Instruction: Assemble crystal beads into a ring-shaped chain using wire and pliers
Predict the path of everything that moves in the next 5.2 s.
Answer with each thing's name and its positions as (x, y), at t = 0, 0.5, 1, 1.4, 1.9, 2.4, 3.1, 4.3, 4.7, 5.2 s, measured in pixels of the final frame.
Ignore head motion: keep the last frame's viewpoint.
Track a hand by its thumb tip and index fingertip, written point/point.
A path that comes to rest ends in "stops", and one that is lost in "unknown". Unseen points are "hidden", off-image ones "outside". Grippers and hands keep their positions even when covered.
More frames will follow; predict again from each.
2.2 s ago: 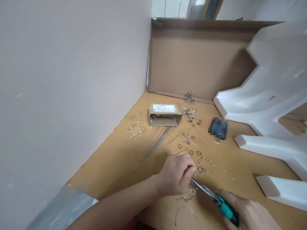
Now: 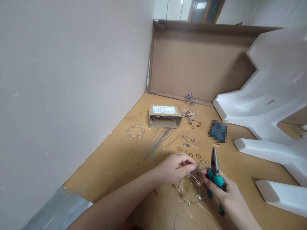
green-handled needle-nose pliers: (216, 178) (220, 181) (219, 189) (226, 190) (227, 193) (225, 199) (222, 191) (224, 191) (225, 192) (229, 191)
left hand: (195, 169)/(197, 169) (192, 177)/(191, 168) (193, 183)/(195, 175) (194, 182)/(195, 178) (193, 183)/(197, 180) (189, 177)/(191, 173) (188, 178)/(191, 172) (189, 180)/(192, 172) (189, 179)/(193, 174) (191, 182)/(194, 176)
right hand: (203, 176)/(203, 175) (208, 177)/(207, 179) (204, 183)/(206, 191) (210, 184)/(210, 190) (211, 185)/(211, 187) (228, 203)/(223, 195) (228, 194)/(224, 191) (237, 194)/(230, 194) (241, 195)/(233, 199) (232, 191)/(230, 191)

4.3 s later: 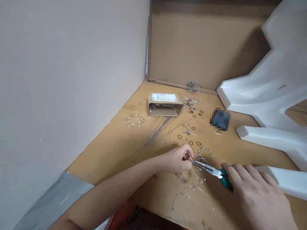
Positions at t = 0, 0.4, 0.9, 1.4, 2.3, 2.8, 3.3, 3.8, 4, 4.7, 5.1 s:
green-handled needle-nose pliers: (223, 176) (224, 176) (229, 176) (226, 176) (227, 175) (227, 176) (228, 176) (229, 176) (230, 177) (230, 177) (240, 181)
large wire ring with crystal beads: (192, 175) (193, 177) (192, 173) (194, 176) (196, 177) (195, 176) (195, 176) (196, 174) (196, 175) (196, 171) (191, 164)
left hand: (188, 166)/(192, 159) (188, 165)/(192, 160) (190, 167)/(194, 163) (190, 165)/(193, 158) (191, 167)/(194, 158) (190, 165)/(193, 158) (191, 165)/(193, 158) (193, 166)/(195, 159) (193, 167)/(195, 159) (194, 167)/(196, 160) (187, 154)/(188, 149)
right hand: (236, 179)/(229, 178) (240, 180)/(232, 183) (232, 175)/(229, 176) (238, 177)/(230, 179) (241, 180)/(232, 177) (239, 182)/(230, 173) (242, 184)/(235, 182) (242, 183)/(233, 178) (241, 186)/(236, 184) (247, 184)/(238, 184) (240, 182)/(233, 180)

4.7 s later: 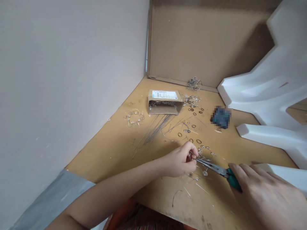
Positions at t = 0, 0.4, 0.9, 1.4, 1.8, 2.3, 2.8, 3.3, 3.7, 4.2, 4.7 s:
green-handled needle-nose pliers: (230, 175) (240, 178) (202, 161) stops
large wire ring with crystal beads: (196, 169) (191, 161) (192, 163) (192, 160) (191, 152) (191, 156) (191, 160) (188, 159) (188, 160) (188, 157) (192, 156)
left hand: (194, 165)/(196, 158) (187, 152)/(188, 147) (191, 152)/(191, 147) (190, 151)/(190, 147) (189, 145)/(186, 143) (185, 144)/(187, 142) (186, 150)/(191, 147) (185, 142)/(187, 147) (184, 143)/(184, 147) (185, 142)/(184, 146) (188, 144)/(188, 149)
right hand: (247, 182)/(238, 182) (240, 180)/(232, 177) (202, 160)/(198, 155) (203, 152)/(198, 146) (196, 149)/(193, 148) (200, 149)/(196, 151) (197, 151)/(195, 154) (198, 151)/(197, 151) (199, 152)/(196, 150) (200, 151)/(196, 147) (201, 150)/(196, 146)

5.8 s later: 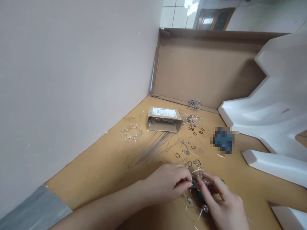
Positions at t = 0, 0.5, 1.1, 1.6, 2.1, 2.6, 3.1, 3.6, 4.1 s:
large wire ring with crystal beads: (197, 195) (196, 195) (195, 185) (195, 188) (194, 192) (195, 190) (194, 187) stops
left hand: (191, 184)/(190, 187) (186, 173)/(190, 173) (187, 171)/(190, 168) (188, 205)/(201, 162) (196, 207)/(201, 165) (193, 207)/(200, 175) (192, 203)/(201, 170) (191, 204)/(204, 174) (188, 199)/(194, 174)
right hand: (199, 183)/(199, 177) (200, 186)/(195, 174) (202, 179)/(198, 168) (206, 176)/(198, 168) (201, 184)/(192, 174) (194, 202)/(192, 172) (193, 197)/(195, 169) (194, 200)/(195, 167) (205, 185)/(201, 164)

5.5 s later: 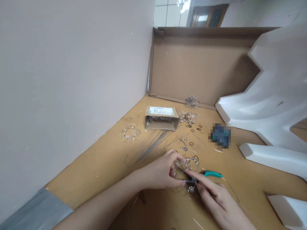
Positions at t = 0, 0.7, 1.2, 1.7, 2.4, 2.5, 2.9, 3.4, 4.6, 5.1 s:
large wire ring with crystal beads: (185, 176) (193, 179) (193, 174) (186, 166) (185, 173) (183, 177) (180, 183) (179, 185) (169, 184) (169, 184)
left hand: (186, 187)/(184, 163) (192, 189)/(187, 162) (191, 187)/(185, 161) (185, 176)/(179, 155) (187, 187)/(183, 164) (186, 192)/(184, 166) (178, 201)/(185, 161) (182, 197)/(187, 162) (162, 137)/(162, 142) (180, 147)/(181, 150)
right hand: (197, 186)/(186, 173) (201, 177)/(191, 171) (198, 175)/(193, 176) (197, 176)/(193, 173) (197, 175)/(198, 161) (194, 178)/(192, 165) (191, 183)/(188, 171) (209, 171)/(208, 162) unknown

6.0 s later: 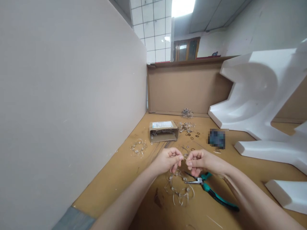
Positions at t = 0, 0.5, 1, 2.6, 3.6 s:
green-handled needle-nose pliers: (205, 183) (205, 183) (205, 183) (218, 165) (210, 162)
left hand: (185, 157)/(181, 159) (183, 158)/(179, 162) (183, 157)/(180, 161) (183, 158)/(183, 163) (184, 161)/(184, 165)
right hand: (185, 164)/(188, 165) (183, 163)/(185, 165) (181, 161)/(183, 160) (224, 169)/(216, 159) (224, 161)/(208, 155)

